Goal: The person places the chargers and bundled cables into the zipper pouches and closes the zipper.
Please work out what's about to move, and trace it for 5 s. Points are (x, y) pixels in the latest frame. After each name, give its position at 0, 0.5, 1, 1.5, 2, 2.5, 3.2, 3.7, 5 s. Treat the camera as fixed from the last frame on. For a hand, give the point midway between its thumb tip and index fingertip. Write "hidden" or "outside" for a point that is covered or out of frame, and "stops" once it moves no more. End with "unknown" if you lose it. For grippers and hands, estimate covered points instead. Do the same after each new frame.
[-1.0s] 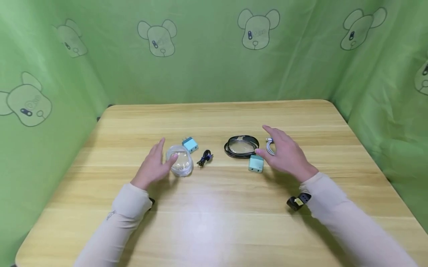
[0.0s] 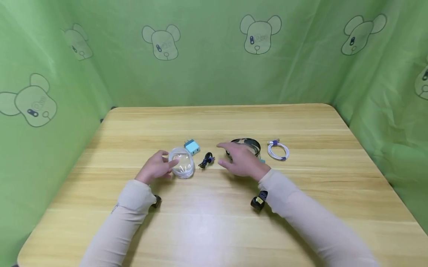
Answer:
clear pouch with white zipper: (182, 162) (182, 163) (183, 163) (185, 161) (189, 155) (197, 152) (210, 151) (212, 147) (213, 140)
bundled black cable: (207, 160) (207, 160) (210, 163) (213, 162) (218, 154) (229, 146) (246, 139) (251, 137) (255, 131)
left hand: (184, 157) (184, 159) (185, 161) (187, 157) (190, 151) (199, 146) (214, 148) (213, 144) (212, 137)
right hand: (228, 153) (217, 159) (221, 163) (224, 162) (229, 155) (240, 147) (257, 144) (261, 142) (265, 135)

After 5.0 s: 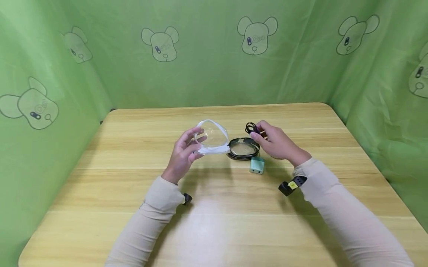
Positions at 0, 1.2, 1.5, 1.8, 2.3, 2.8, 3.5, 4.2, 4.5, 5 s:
clear pouch with white zipper: (211, 139) (216, 142) (217, 142) (218, 142) (219, 143) stops
bundled black cable: (253, 129) (247, 128) (244, 130) (243, 131) (240, 132) (236, 133) (227, 137) (222, 143) (220, 148) (219, 148)
left hand: (211, 136) (216, 140) (217, 140) (217, 140) (219, 140) stops
right hand: (263, 134) (256, 133) (254, 133) (252, 134) (250, 135) (249, 136) (242, 139) (236, 143) (234, 146) (233, 147)

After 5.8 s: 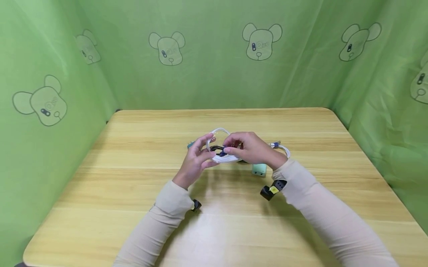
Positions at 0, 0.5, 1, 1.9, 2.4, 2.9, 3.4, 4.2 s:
clear pouch with white zipper: (223, 146) (222, 146) (221, 146) (214, 148) (205, 146) (192, 145) (191, 144) (185, 146)
bundled black cable: (221, 151) (220, 151) (221, 153) (219, 153) (210, 151) (198, 150) (197, 149) (191, 152)
left hand: (224, 143) (223, 143) (222, 142) (214, 144) (204, 143) (191, 143) (189, 141) (184, 143)
right hand: (234, 149) (234, 148) (234, 147) (234, 141) (230, 140) (221, 144) (210, 150) (207, 155)

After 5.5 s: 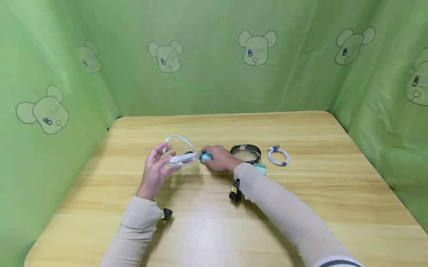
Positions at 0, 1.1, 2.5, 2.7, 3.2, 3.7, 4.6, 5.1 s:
clear pouch with white zipper: (181, 151) (185, 151) (192, 151) (194, 151) (197, 150) (198, 150) (202, 150) (205, 150)
bundled black cable: (187, 154) (192, 154) (199, 153) (201, 153) (204, 153) (205, 153) (208, 152) (210, 152)
light blue charger with teal end: (206, 156) (215, 153) (224, 150) (225, 149) (227, 146) (228, 144) (225, 141) (222, 141)
left hand: (180, 149) (186, 149) (192, 148) (194, 147) (198, 147) (199, 146) (204, 145) (206, 145)
right hand: (213, 155) (222, 152) (231, 148) (232, 147) (234, 146) (235, 144) (233, 141) (231, 140)

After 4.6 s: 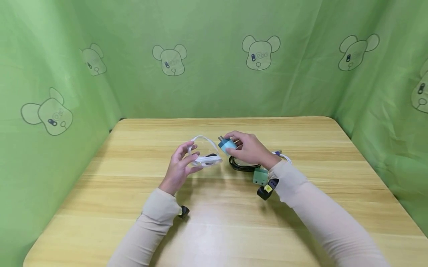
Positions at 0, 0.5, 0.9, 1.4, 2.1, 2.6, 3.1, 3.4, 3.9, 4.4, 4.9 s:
clear pouch with white zipper: (205, 153) (207, 153) (208, 152) (211, 153) (213, 153) (214, 153) (214, 153) stops
light blue charger with teal end: (227, 145) (225, 145) (224, 145) (221, 145) (219, 147) (218, 150) (215, 152) (214, 152) (214, 153) (217, 153) (218, 153)
left hand: (206, 148) (208, 148) (210, 147) (212, 147) (214, 147) (215, 148) (215, 148) (215, 148) stops
right hand: (235, 145) (233, 143) (232, 144) (230, 144) (228, 146) (228, 150) (226, 150) (227, 150) (227, 149) (228, 147) (230, 144)

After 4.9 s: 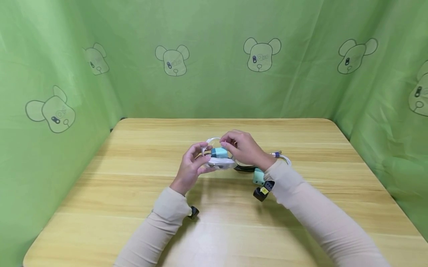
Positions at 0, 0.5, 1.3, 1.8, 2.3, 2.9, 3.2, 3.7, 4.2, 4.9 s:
clear pouch with white zipper: (219, 154) (219, 154) (221, 155) (218, 153) (213, 147) (211, 144) (212, 144) stops
bundled black cable: hidden (219, 163) (221, 162) (219, 160) (215, 153) (213, 150) (214, 150) (214, 151) stops
light blue charger with teal end: (219, 153) (219, 151) (223, 153) (219, 152) (213, 144) stops
left hand: (219, 150) (219, 148) (224, 152) (220, 148) (216, 143) stops
right hand: (232, 144) (233, 142) (234, 140) (238, 138) (241, 144) (237, 154) (237, 153) (240, 152) stops

